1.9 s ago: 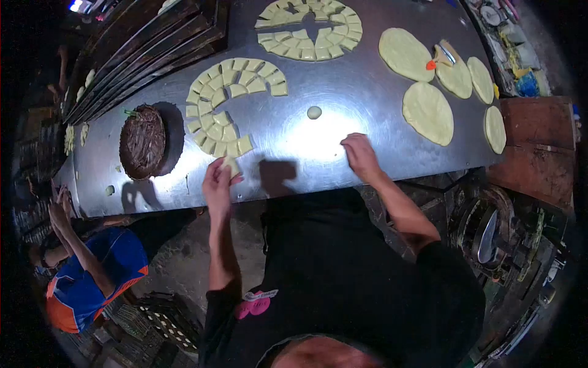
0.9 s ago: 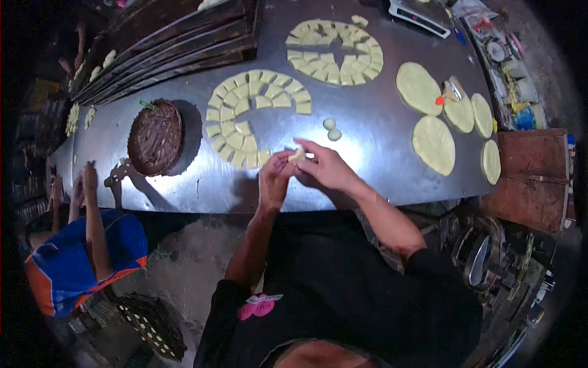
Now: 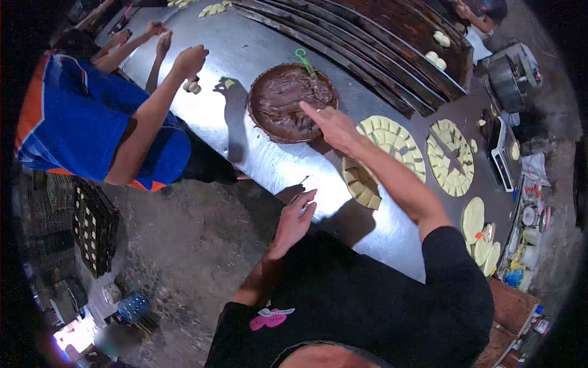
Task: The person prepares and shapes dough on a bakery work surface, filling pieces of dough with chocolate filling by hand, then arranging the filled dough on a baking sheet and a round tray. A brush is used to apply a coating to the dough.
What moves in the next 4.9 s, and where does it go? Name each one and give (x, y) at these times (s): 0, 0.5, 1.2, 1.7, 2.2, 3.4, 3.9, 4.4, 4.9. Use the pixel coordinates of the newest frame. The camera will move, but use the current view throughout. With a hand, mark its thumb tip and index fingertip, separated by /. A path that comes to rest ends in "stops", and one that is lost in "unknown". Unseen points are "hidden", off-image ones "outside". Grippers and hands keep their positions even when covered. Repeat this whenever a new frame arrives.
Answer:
pale dough piece: (358, 171) (319, 126) (380, 200) (384, 220) (374, 218) hidden hidden (426, 221) (427, 222)
pale dough piece: (374, 202) (374, 202) (374, 202) (374, 202) (374, 202) (383, 229) (374, 219) (382, 218) (407, 231)
left hand: (315, 205)/(314, 191) (291, 186)/(294, 178) (378, 206)/(377, 196) (384, 226)/(387, 213) (376, 215)/(381, 209) (391, 230)/(389, 225) (378, 221)/(377, 201) (386, 220)/(383, 212) (406, 227)/(408, 222)
right hand: (327, 124)/(308, 103) (326, 127)/(304, 115) (393, 215)/(402, 196) (395, 228)/(396, 221) (392, 223)/(397, 220) (423, 251)/(423, 249) (430, 231)/(432, 231) (428, 226)/(436, 216) (415, 234)/(414, 227)

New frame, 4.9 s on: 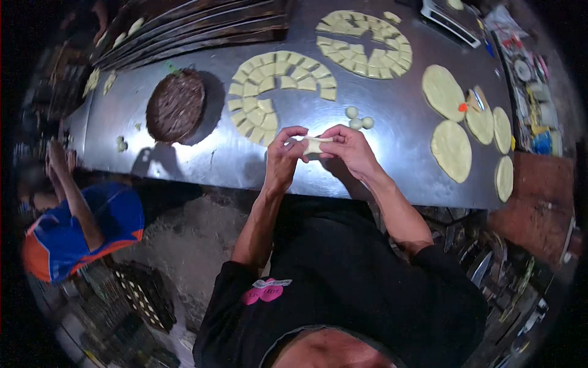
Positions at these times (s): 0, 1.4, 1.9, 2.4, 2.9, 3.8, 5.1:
pale dough piece: (314, 145) (203, 138) (255, 141) (233, 143) (276, 140) hidden hidden
pale dough piece: (268, 138) (268, 138) (268, 138) (268, 138) (268, 138) (311, 147) (308, 142)
left hand: (305, 143)/(307, 136) (199, 152)/(202, 143) (248, 147)/(249, 140) (226, 149)/(227, 135) (279, 143)/(283, 133) (298, 140)/(301, 141) (361, 129)/(366, 94)
right hand: (323, 144)/(320, 137) (199, 135)/(189, 132) (261, 145)/(252, 129) (230, 143)/(227, 136) (283, 147)/(282, 140) (381, 140)/(383, 140) (371, 127)/(367, 102)

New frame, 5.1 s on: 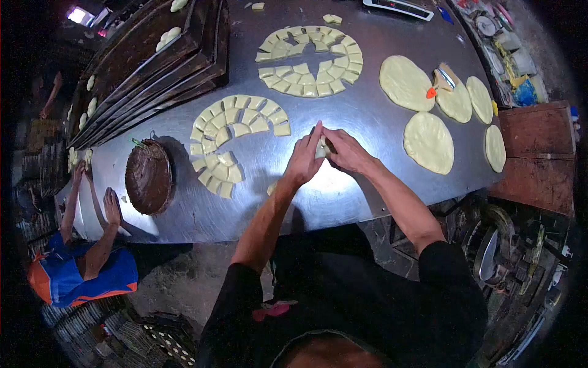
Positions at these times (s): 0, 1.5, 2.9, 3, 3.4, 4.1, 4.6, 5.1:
small dough ball: (321, 142) (164, 37) stops
small dough ball: (320, 153) (161, 46) stops
pale dough piece: (328, 150) (170, 40) stops
pale dough piece: (272, 189) (214, 228) (230, 208) (233, 210) (181, 189) (160, 187) (191, 212) (206, 229)
left hand: (322, 158)/(317, 121) (212, 228)/(212, 218) (218, 205)/(216, 196) (222, 208)/(224, 200) (202, 223)/(191, 209) (174, 231)/(175, 222) (183, 220)/(182, 214) (202, 226)/(200, 221)
right hand: (331, 153)/(321, 128) (315, 171)/(311, 166) (236, 209)/(236, 201) (238, 211)/(236, 199) (180, 192)/(178, 177) (163, 184)/(157, 188) (192, 198)/(188, 199) (209, 228)/(206, 222)

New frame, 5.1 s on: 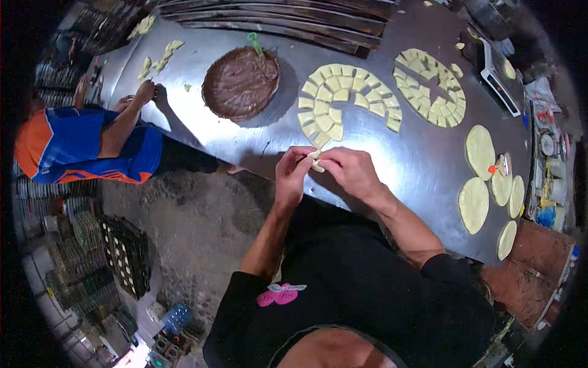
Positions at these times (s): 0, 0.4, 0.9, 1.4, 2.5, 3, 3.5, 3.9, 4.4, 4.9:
pale dough piece: (316, 161) (282, 140) (306, 141) (388, 183) (384, 178) (381, 148) stops
pale dough piece: (321, 141) (321, 141) (321, 141) (316, 136) (294, 155) (358, 168) (327, 147) (294, 131) (255, 115) (315, 141)
left hand: (310, 157)/(311, 150) (278, 145)/(280, 132) (306, 143)/(312, 133) (326, 145)/(325, 136) (296, 155)/(294, 148) (356, 170)/(355, 163) (322, 161)/(327, 153) (254, 156)/(252, 146) (249, 141)/(254, 134) (308, 151)/(308, 143)
right hand: (325, 162)/(323, 154) (286, 143)/(283, 132) (314, 147)/(315, 140) (391, 199)/(390, 194) (382, 177)/(387, 169) (359, 172)/(360, 162) (334, 149)/(334, 135) (257, 101)/(238, 97) (255, 115)/(244, 109) (321, 151)/(322, 128)

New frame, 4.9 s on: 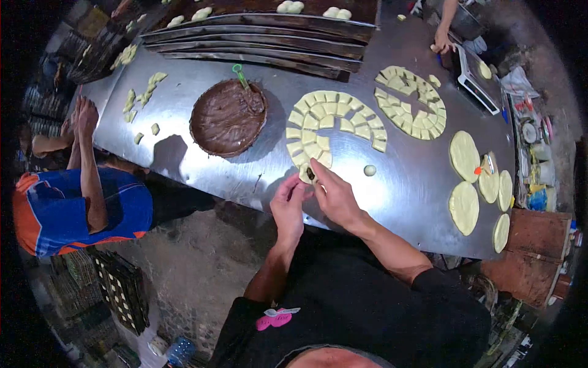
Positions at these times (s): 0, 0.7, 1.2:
pale dough piece: (308, 173) (286, 180) (312, 176)
left hand: (302, 183)/(301, 176) (278, 180)/(277, 174) (304, 174)/(310, 166)
right hand: (316, 183)/(315, 160) (290, 182)/(287, 172) (322, 179)/(321, 172)

